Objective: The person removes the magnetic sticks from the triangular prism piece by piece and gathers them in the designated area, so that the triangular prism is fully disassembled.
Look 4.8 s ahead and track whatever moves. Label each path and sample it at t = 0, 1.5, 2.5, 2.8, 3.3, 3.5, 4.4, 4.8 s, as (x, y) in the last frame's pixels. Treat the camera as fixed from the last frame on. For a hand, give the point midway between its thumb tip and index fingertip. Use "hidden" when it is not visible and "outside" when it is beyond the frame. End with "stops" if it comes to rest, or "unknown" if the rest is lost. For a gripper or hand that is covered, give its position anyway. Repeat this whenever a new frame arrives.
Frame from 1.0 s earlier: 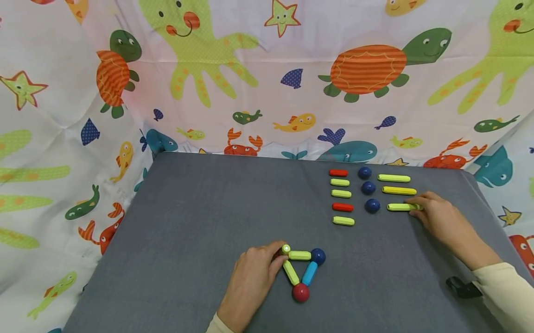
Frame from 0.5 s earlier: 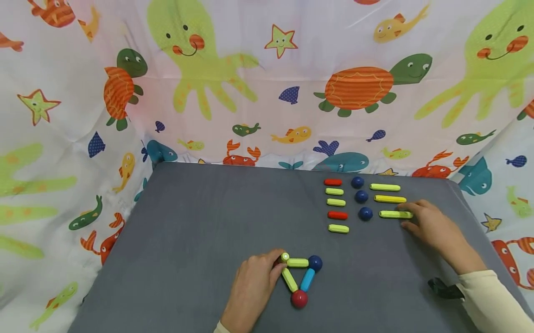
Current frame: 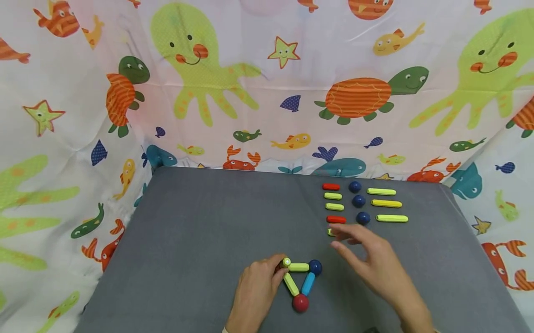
short lime-green magnetic stick: (286, 263) (286, 266) (334, 242) (344, 242) (341, 244) stops
right hand: (331, 235) (284, 267) (334, 244) (345, 244) (342, 244) (342, 244) (341, 246) (317, 263)

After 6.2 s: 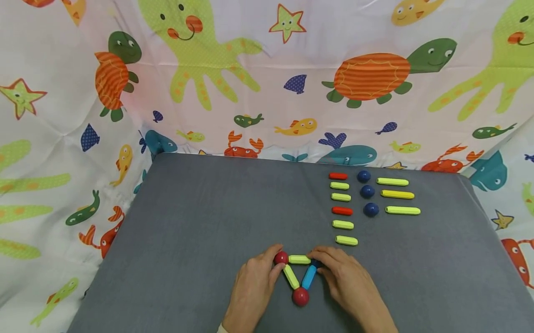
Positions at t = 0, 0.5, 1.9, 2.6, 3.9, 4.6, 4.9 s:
dark blue magnetic ball: (316, 262) (320, 261) (375, 229) stops
short light blue magnetic stick: (309, 277) (309, 277) (309, 277) (309, 277) (319, 284) (332, 285) (341, 281)
red magnetic ball: (300, 297) (300, 297) (300, 297) (300, 297) (309, 291) (314, 284) (314, 284)
red magnetic ball: (281, 258) (281, 258) (281, 260) (280, 261) (279, 264) (278, 271) (277, 273)
left hand: (285, 255) (285, 256) (287, 260) (287, 261) (286, 264) (286, 272) (285, 274)
right hand: (315, 263) (318, 262) (373, 227) (371, 225) (316, 285) (325, 284) (333, 279)

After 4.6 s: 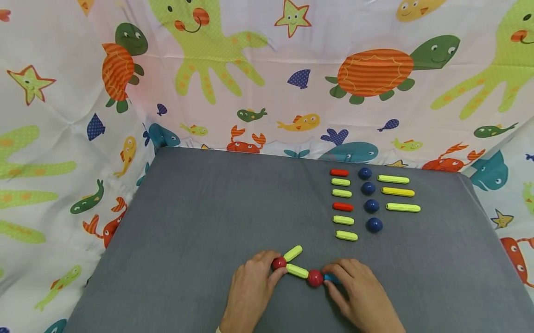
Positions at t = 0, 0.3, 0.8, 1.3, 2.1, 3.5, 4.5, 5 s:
short light blue magnetic stick: (332, 277) (342, 274) (349, 258) (345, 251) hidden (347, 251) stops
short lime-green magnetic stick: (293, 253) (291, 255) (291, 255) (291, 255) (291, 255) (291, 255) (348, 265) (348, 272)
right hand: (325, 278) (333, 273) (343, 255) (337, 250) (317, 249) (290, 254) (344, 266) (344, 273)

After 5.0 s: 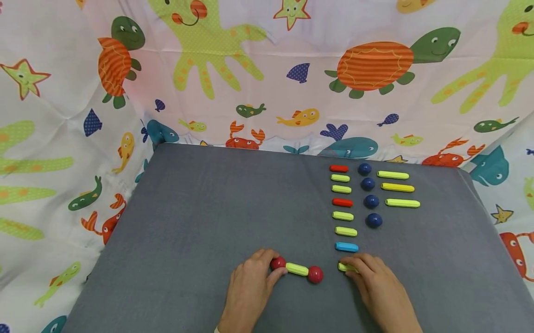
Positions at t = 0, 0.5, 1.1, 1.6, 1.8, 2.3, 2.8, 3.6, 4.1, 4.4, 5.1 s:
red magnetic ball: (315, 274) (315, 274) (315, 277) (315, 281) (315, 283) (331, 275) (367, 254) (378, 241) stops
short lime-green magnetic stick: (297, 269) (297, 269) (297, 273) (296, 278) (296, 278) (294, 276) (300, 281) stops
red magnetic ball: (278, 264) (278, 267) (279, 268) hidden hidden hidden (284, 281) stops
left hand: (285, 266) (285, 269) (287, 270) (297, 278) (296, 278) (292, 276) (298, 282) (297, 283) (297, 282) (295, 283) (292, 285)
right hand: (344, 269) (343, 267) (312, 278) (303, 283) (307, 283) (324, 276) (361, 253) (373, 239) (371, 240) (346, 250) (292, 282)

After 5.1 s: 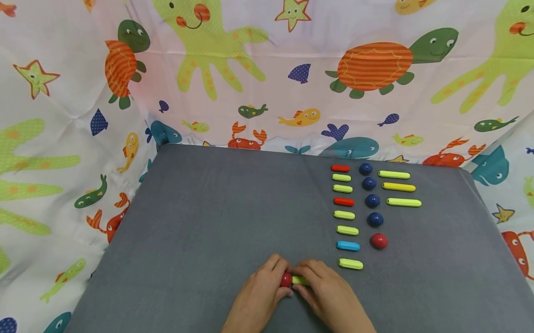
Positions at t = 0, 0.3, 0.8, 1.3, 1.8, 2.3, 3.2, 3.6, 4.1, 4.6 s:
short lime-green magnetic stick: (302, 280) (302, 281) (304, 281) (340, 282) (350, 284) stops
red magnetic ball: (285, 279) (286, 280) (287, 278) (287, 277) (287, 277) (287, 277) (285, 276) (284, 279) (289, 282) (337, 266)
left hand: (294, 283) (295, 283) (295, 283) (295, 282) (296, 282) (296, 282) (280, 269) stops
right hand: (294, 280) (293, 282) (296, 281) (332, 283) (342, 285) (338, 281) (285, 279) (282, 284) (286, 284) (332, 267)

